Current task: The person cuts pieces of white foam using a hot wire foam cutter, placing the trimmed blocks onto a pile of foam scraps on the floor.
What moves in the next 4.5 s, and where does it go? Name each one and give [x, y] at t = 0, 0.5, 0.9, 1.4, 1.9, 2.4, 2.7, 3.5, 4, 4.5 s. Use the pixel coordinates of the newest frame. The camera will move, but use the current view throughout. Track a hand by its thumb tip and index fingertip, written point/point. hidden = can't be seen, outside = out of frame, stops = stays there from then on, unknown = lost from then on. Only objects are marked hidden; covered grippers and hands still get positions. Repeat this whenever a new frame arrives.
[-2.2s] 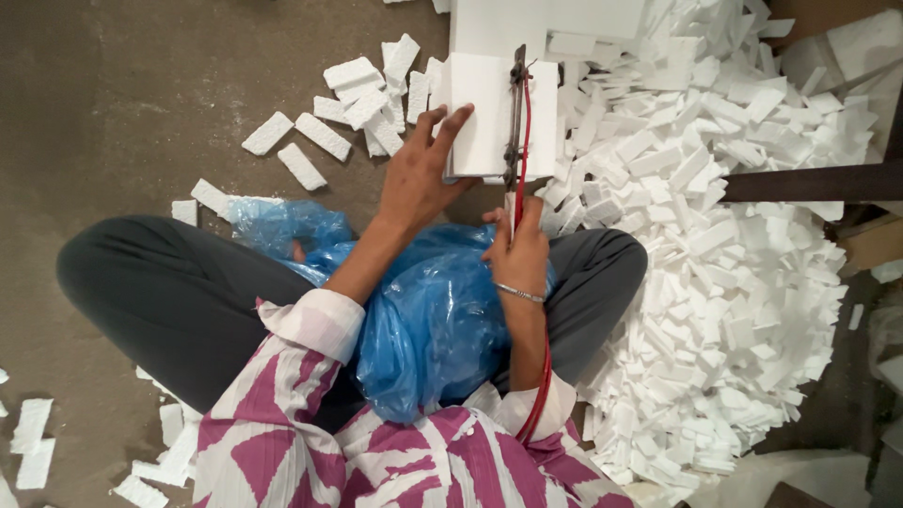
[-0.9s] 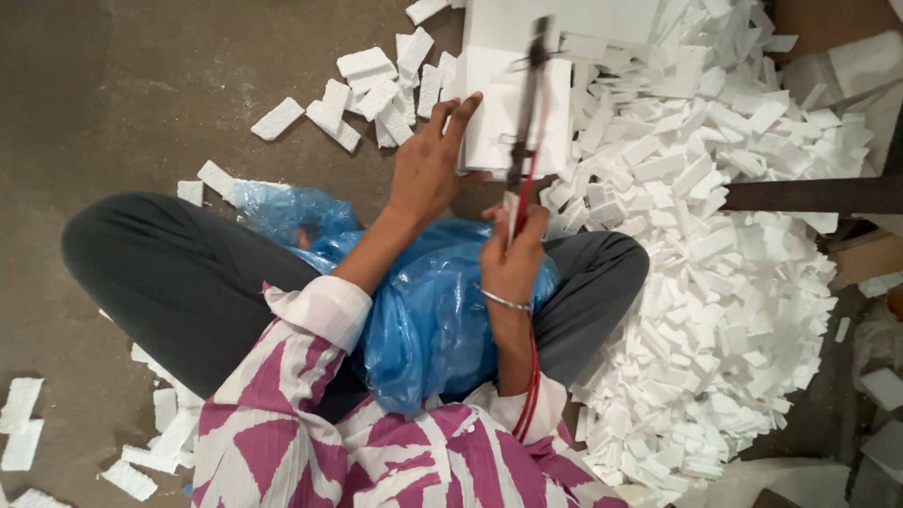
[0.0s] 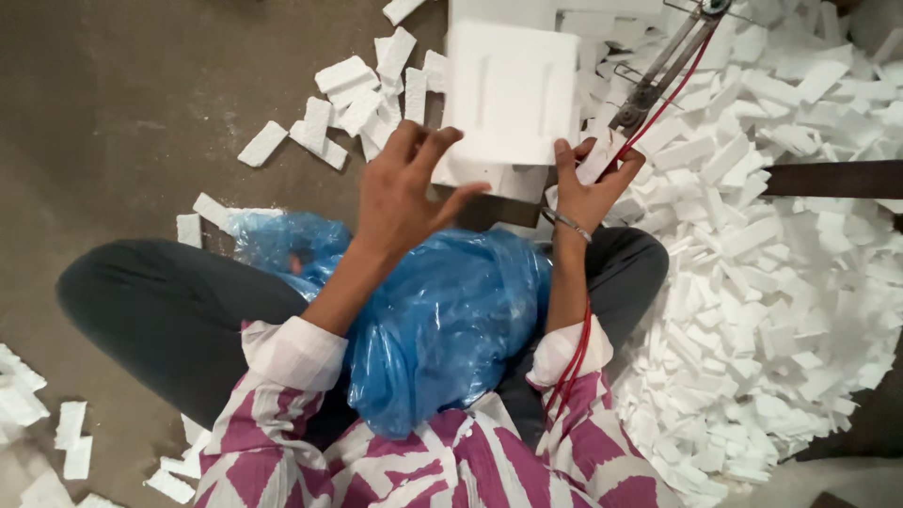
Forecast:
hot wire foam cutter with red cable: [652, 87] [647, 95] [598, 130] [572, 138] [551, 142] [530, 139] [518, 134] [489, 131] [493, 127] [640, 111]
square white foam block: [511, 95] [508, 103] [508, 114] [502, 114] [506, 113] [505, 113] [506, 111] [504, 113] [505, 113] [508, 125]
left hand: [476, 187]/[454, 134] [476, 177]/[469, 121] [477, 177]/[470, 131] [476, 177]/[469, 133] [474, 177]/[469, 130] [471, 176]/[465, 123] [470, 178]/[459, 118] [468, 178]/[459, 120] [470, 175]/[460, 120] [468, 169]/[437, 115]
right hand: [560, 142]/[607, 142] [557, 155]/[602, 155] [572, 212]/[592, 205] [550, 219]/[566, 214] [530, 215]/[545, 208] [510, 212]/[525, 213] [497, 211]/[513, 209] [475, 212]/[491, 207] [473, 209]/[489, 212] [578, 148]/[599, 162]

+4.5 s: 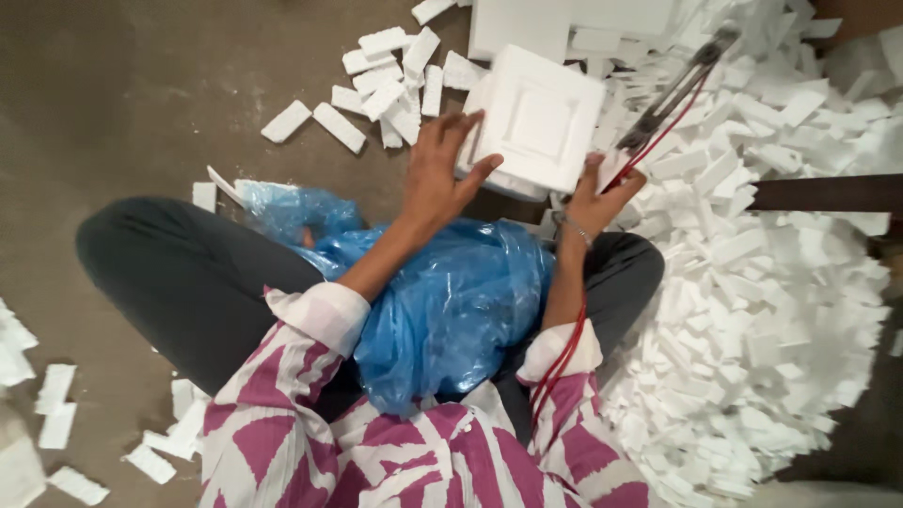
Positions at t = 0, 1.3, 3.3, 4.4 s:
hot wire foam cutter with red cable: [660, 113] [673, 132] [652, 146] [632, 129]
square white foam block: [564, 20] [525, 17] hidden [536, 125]
left hand: [500, 158]/[475, 106] [479, 56]/[484, 7] unknown
right hand: [601, 146]/[620, 160] [619, 170]/[636, 183] [591, 176]/[616, 184] [573, 169]/[606, 168]

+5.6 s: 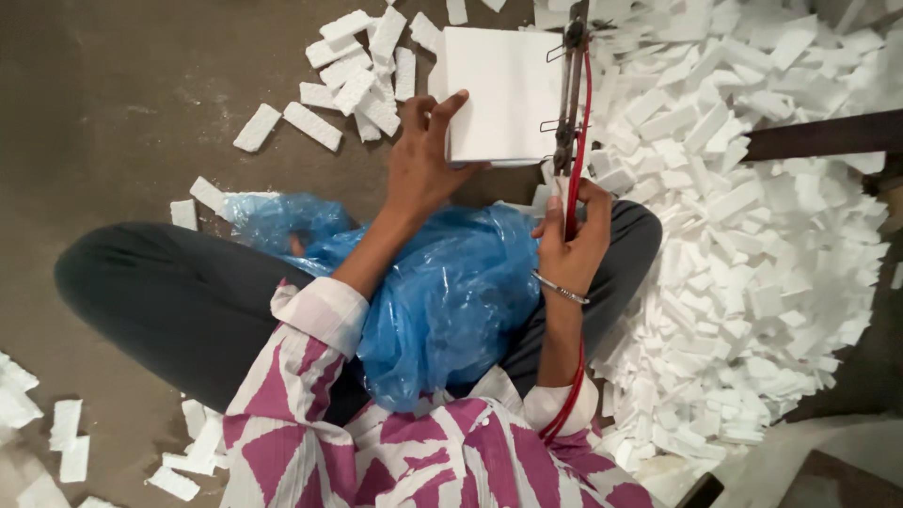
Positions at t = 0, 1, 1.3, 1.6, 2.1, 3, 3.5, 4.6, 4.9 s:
hot wire foam cutter with red cable: [570, 113] [532, 120] [510, 122] [490, 119] [567, 94] [636, 82] [568, 106] [500, 111] [479, 113]
left hand: [481, 165]/[458, 90] [476, 165]/[462, 91] [478, 163]/[461, 89] [474, 164]/[459, 86] [471, 158]/[456, 80] [488, 167]/[464, 73] [479, 161]/[465, 72] [476, 157]/[454, 70] [472, 161]/[452, 71]
right hand: [554, 195]/[567, 188] [510, 199]/[529, 192] [494, 200]/[510, 190] [477, 201]/[492, 188] [525, 202]/[549, 180] [602, 158]/[616, 154] [555, 190]/[571, 179] [494, 192]/[509, 180] [480, 191]/[492, 174]

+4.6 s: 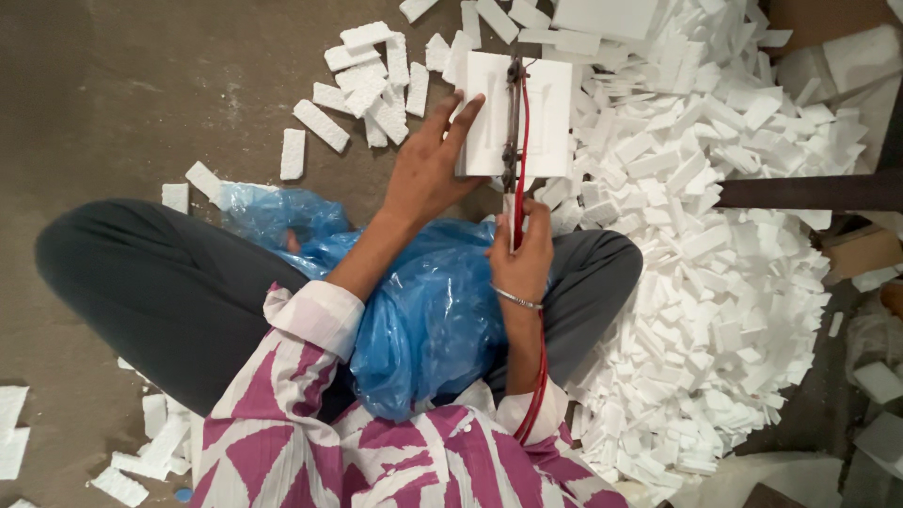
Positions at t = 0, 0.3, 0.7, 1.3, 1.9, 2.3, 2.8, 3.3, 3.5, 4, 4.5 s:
hot wire foam cutter with red cable: [514, 138] [495, 138] [631, 115] [626, 119] [673, 122] [678, 136] [694, 125] [679, 133] [658, 131] [595, 122] [595, 119]
square white foam block: [515, 116] [514, 116] [517, 115] [448, 182] hidden hidden hidden hidden hidden hidden hidden
square white foam block: hidden hidden hidden hidden hidden hidden outside outside outside [482, 131] [506, 125]
left hand: [485, 179]/[477, 95] [480, 182]/[474, 96] [488, 184]/[464, 90] [388, 172]/[392, 130] [43, 151]/outside [537, 127]/[560, 87] [570, 61]/[606, 5] outside outside [436, 164]/[422, 119] [468, 188]/[465, 113]
right hand: [500, 214]/[515, 204] [487, 212]/[501, 197] [576, 191]/[592, 186] [554, 162]/[591, 170] [630, 147]/[646, 158] [640, 155]/[649, 166] [652, 144]/[660, 164] [634, 148]/[652, 162] [612, 151]/[629, 162] [537, 160]/[565, 163] [544, 175]/[570, 169]

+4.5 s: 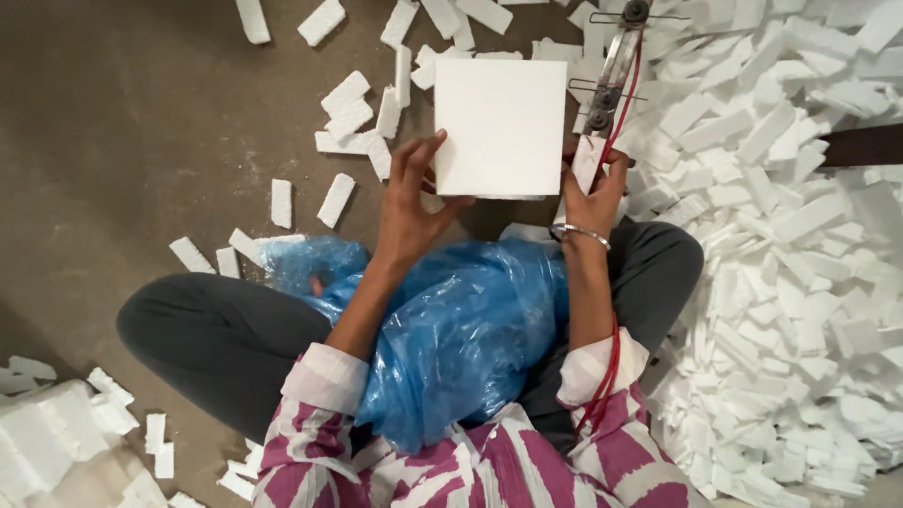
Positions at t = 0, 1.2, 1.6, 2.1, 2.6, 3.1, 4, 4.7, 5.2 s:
hot wire foam cutter with red cable: [610, 90] [621, 136] [577, 144] [553, 150] [529, 154] [492, 153] [694, 68] [646, 98] [570, 135]
left hand: [468, 202]/[439, 134] [470, 197]/[447, 136] [471, 200]/[449, 137] [474, 199]/[449, 136] [473, 200]/[446, 136] [472, 200]/[448, 137] [451, 201]/[452, 152] [482, 215]/[447, 133] [475, 204]/[447, 133]
right hand: [562, 165]/[591, 153] [586, 223]/[604, 216] [558, 234]/[579, 219] [545, 231]/[559, 219] [518, 232]/[532, 218] [487, 235]/[498, 221] [636, 145]/[663, 133] [603, 175]/[625, 171] [565, 221]/[584, 210]

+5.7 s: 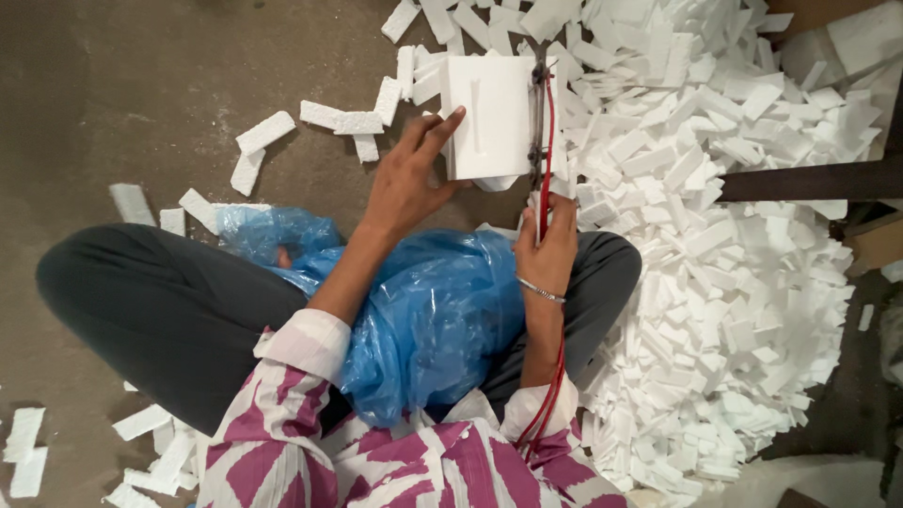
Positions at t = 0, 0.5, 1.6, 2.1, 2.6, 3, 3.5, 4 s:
hot wire foam cutter with red cable: [540, 135] [507, 136] [626, 113] [577, 116] [587, 141] [584, 141] [580, 143] [617, 81]
worn, dented foam block: hidden hidden hidden [532, 151] [532, 151] [505, 141] [500, 119] [500, 119]
small white foam scrap: hidden hidden hidden [359, 393] [359, 393] [359, 393] [359, 393] [350, 289]
left hand: [465, 186]/[460, 110] [459, 182]/[456, 107] [446, 155]/[419, 100] outside [386, 164]/[387, 105] [422, 153]/[435, 93] [293, 273]/[289, 229] [245, 275]/[249, 252]
right hand: [530, 207]/[543, 198] [499, 208]/[513, 199] [571, 153]/[595, 157] [512, 167]/[552, 163] [531, 189]/[557, 184] [531, 188]/[554, 184] [529, 179]/[551, 182] [568, 119]/[593, 125]

